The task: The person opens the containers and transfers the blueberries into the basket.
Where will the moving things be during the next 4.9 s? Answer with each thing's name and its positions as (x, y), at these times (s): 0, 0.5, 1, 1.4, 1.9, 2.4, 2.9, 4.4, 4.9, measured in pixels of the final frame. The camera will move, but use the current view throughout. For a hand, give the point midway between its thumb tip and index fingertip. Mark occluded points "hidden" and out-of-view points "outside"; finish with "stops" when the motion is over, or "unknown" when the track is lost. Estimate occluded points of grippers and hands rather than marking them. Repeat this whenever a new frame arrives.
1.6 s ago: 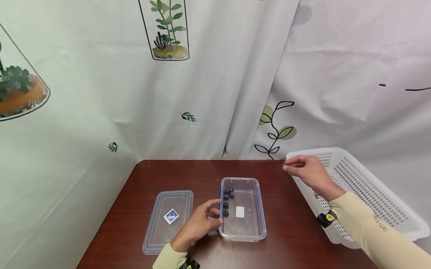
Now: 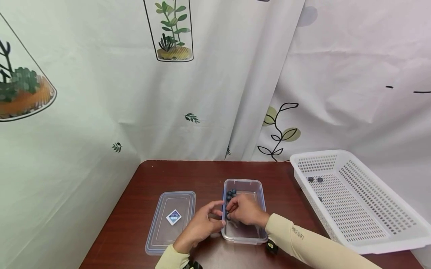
blueberry: (229, 217) (229, 219) (229, 219) (235, 203) (261, 182) (296, 171) (314, 170) hidden hidden
right hand: (225, 217) (227, 219) (227, 220) (233, 206) (258, 182) (293, 171) (313, 171) (288, 170) (255, 183)

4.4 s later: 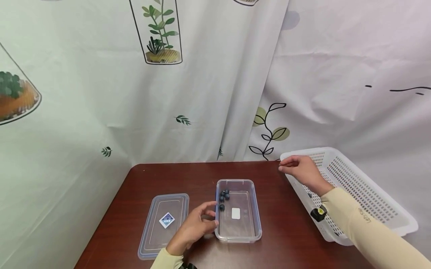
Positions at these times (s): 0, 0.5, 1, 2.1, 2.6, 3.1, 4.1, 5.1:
blueberry: (222, 207) (222, 207) (222, 207) (221, 209) (222, 209) (232, 193) (301, 162) (301, 177)
right hand: (278, 168) (247, 182) (227, 199) (218, 212) (219, 212) (230, 196) (301, 163) (300, 183)

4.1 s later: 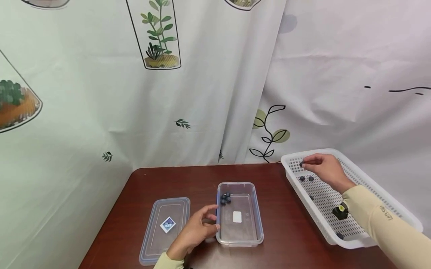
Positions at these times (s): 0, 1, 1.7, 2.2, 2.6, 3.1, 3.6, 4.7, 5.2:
blueberry: (302, 164) (302, 179) (309, 195) stops
blueberry: (228, 200) (228, 200) (228, 200) (228, 200) (228, 200) (227, 201) (227, 202) (228, 191) (249, 176)
blueberry: (224, 202) (224, 202) (224, 202) (224, 202) (224, 202) (224, 202) (223, 207) (253, 239) (253, 239)
right hand: (302, 165) (301, 185) (283, 165) (248, 179) (228, 195) (225, 202) (224, 204) (225, 194) (248, 177)

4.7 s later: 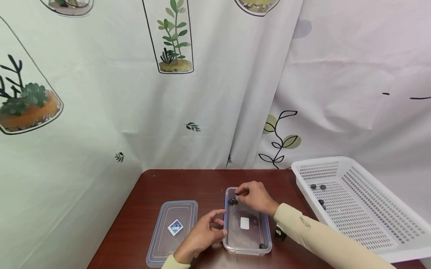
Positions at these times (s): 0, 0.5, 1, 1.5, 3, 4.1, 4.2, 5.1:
blueberry: (237, 196) (259, 180) (294, 168) (320, 174) hidden (328, 200) stops
blueberry: (232, 201) (232, 201) (232, 201) (232, 201) (232, 201) (232, 201) (232, 201) (232, 210)
right hand: (233, 198) (258, 182) (294, 169) (321, 174) (274, 180) (236, 198) (235, 199) (231, 204)

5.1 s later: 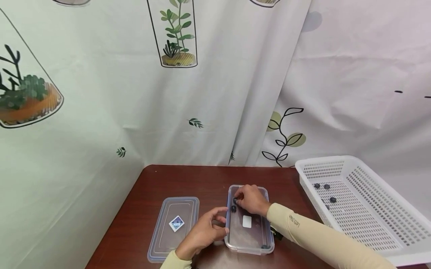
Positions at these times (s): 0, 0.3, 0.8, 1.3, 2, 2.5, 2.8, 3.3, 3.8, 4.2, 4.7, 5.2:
blueberry: (236, 200) (235, 201) (235, 205) (236, 194) (295, 172) (326, 185) (331, 189) (328, 203) stops
blueberry: (234, 208) (239, 215) stops
right hand: (233, 202) (231, 203) (230, 206) (233, 196) (294, 173) (327, 187) (332, 190) (321, 187) (300, 185) (280, 189) (249, 198) (238, 209)

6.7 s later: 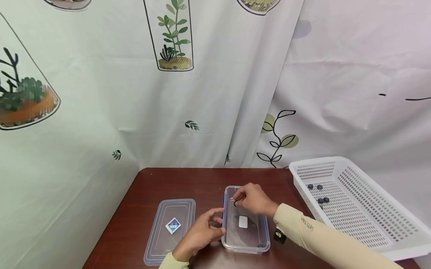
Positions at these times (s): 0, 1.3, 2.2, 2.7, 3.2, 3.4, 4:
blueberry: (236, 203) (312, 183) (325, 208) stops
right hand: (233, 204) (311, 182) (322, 183) (290, 182) (257, 201) (250, 212) (247, 242)

